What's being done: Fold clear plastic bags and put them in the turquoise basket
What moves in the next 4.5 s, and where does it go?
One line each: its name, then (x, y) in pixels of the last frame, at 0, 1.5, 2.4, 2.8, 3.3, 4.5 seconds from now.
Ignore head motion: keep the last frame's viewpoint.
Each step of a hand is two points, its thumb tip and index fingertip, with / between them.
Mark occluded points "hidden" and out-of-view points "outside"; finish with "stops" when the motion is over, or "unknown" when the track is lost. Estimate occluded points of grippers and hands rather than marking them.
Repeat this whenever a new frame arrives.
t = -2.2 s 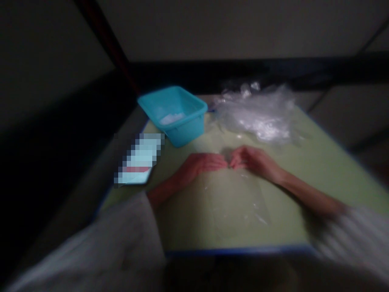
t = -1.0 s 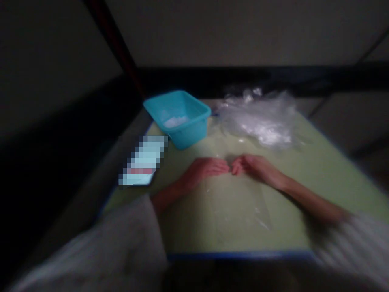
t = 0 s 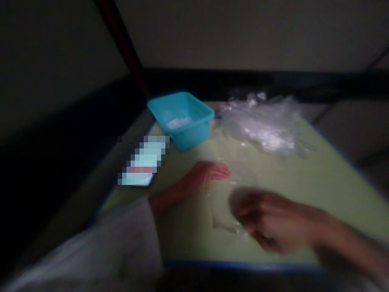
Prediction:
clear plastic bag: (235, 190) (233, 161) (230, 163) stops
left hand: (219, 168)/(228, 171) (221, 161)/(213, 167) (208, 162)/(200, 140) (210, 167)/(209, 148) (209, 172)/(212, 151) (208, 170)/(212, 155)
right hand: (258, 236)/(259, 244) (251, 174)/(248, 155) (250, 171)/(252, 147) (247, 174)/(252, 150) (247, 173)/(253, 150) (251, 162)/(254, 148)

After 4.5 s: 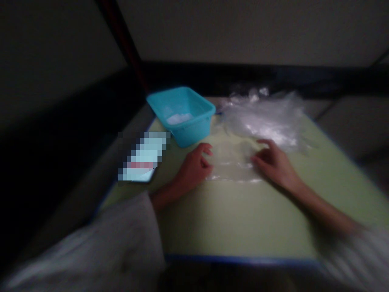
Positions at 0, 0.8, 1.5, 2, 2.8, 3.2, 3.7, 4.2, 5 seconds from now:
left hand: (208, 166)/(212, 151) (208, 166)/(212, 151) (207, 166)/(212, 151) (206, 166)/(211, 151) (211, 165)/(215, 152) (226, 197)/(234, 167) (224, 203)/(236, 173) (216, 196)/(228, 163) (216, 202)/(231, 176)
right hand: (252, 158)/(254, 144) (252, 156)/(248, 145) (255, 158)/(251, 153) (259, 158)/(252, 151) (259, 158)/(255, 148) (246, 191)/(234, 163) unknown

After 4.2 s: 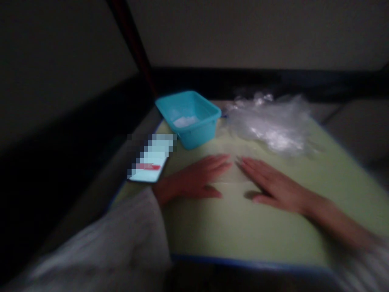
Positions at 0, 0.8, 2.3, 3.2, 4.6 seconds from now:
clear plastic bag: (235, 164) (233, 163) (237, 164) (245, 174) (240, 187)
left hand: (221, 199)/(233, 166) (220, 205)/(236, 179) (219, 190)/(226, 172) (223, 168)/(221, 183) (206, 155)/(202, 140)
right hand: (252, 203)/(241, 165) (240, 204)/(236, 166) (259, 180)/(252, 182) (264, 164)/(267, 173) (273, 196)/(282, 205)

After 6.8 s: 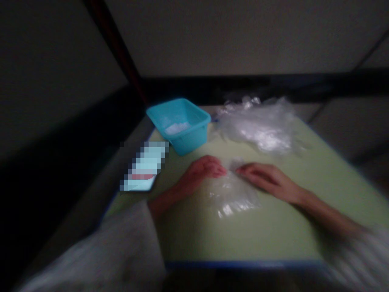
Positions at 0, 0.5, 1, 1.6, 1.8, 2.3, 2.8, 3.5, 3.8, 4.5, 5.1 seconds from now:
left hand: (220, 167)/(220, 166) (221, 170)/(219, 168) (209, 166)/(208, 170) (205, 161)/(203, 165) (207, 165)/(206, 169) (206, 168)/(207, 172) stops
right hand: (248, 179)/(240, 177) (244, 176)/(244, 180) (245, 175)/(243, 179) (248, 176)/(246, 178) (254, 187)/(252, 191) (262, 211)/(266, 218) (261, 206)/(270, 216) (264, 207)/(270, 215) (263, 207)/(268, 216) (264, 202)/(259, 208) (255, 194)/(252, 194)

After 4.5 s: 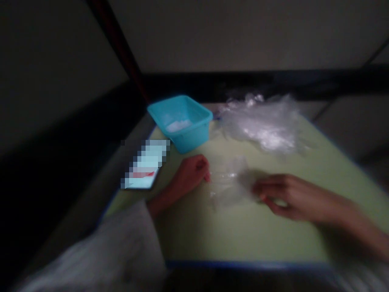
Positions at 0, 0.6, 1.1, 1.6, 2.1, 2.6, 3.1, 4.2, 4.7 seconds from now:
clear plastic bag: (233, 183) (232, 184) (233, 184) (232, 182) (232, 178) (232, 170) (231, 166) (233, 190) (233, 188)
left hand: (208, 167)/(208, 171) (207, 168)/(209, 172) (207, 168)/(209, 173) (208, 168)/(209, 173) (207, 167)/(206, 171) (207, 168)/(206, 170) (206, 170)/(207, 162) (224, 231)/(226, 229) (214, 171)/(217, 173)
right hand: (266, 202)/(262, 209) (257, 194)/(254, 194) (258, 192)/(248, 188) (260, 191)/(247, 188) (259, 183)/(251, 185) (254, 174)/(260, 181) (251, 166)/(252, 155) (248, 170)/(246, 158) (249, 169)/(246, 163)

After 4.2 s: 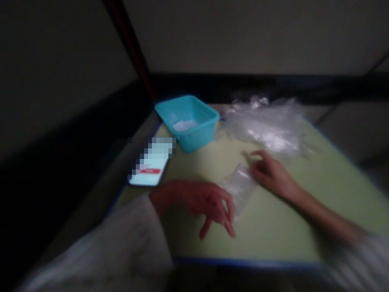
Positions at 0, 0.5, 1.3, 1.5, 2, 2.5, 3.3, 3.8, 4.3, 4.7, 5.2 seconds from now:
clear plastic bag: (238, 189) (236, 188) (236, 193) (237, 193) (240, 196) (240, 196) (242, 200) (243, 201) (241, 193) (241, 188) (243, 196)
left hand: (232, 226)/(232, 227) (219, 170)/(221, 173) (223, 183)/(224, 180) (224, 185)/(226, 178) (226, 191)/(229, 179) (226, 185)/(228, 178) (240, 228)/(255, 194) (239, 241)/(258, 206) (242, 255)/(263, 217) (239, 259)/(262, 223) (237, 264)/(260, 233)
right hand: (252, 171)/(250, 159) (253, 170)/(249, 164) (244, 189)/(235, 166) (244, 189)/(235, 165) (243, 189)/(235, 165) (242, 191)/(233, 170) (251, 196)/(236, 173) stops

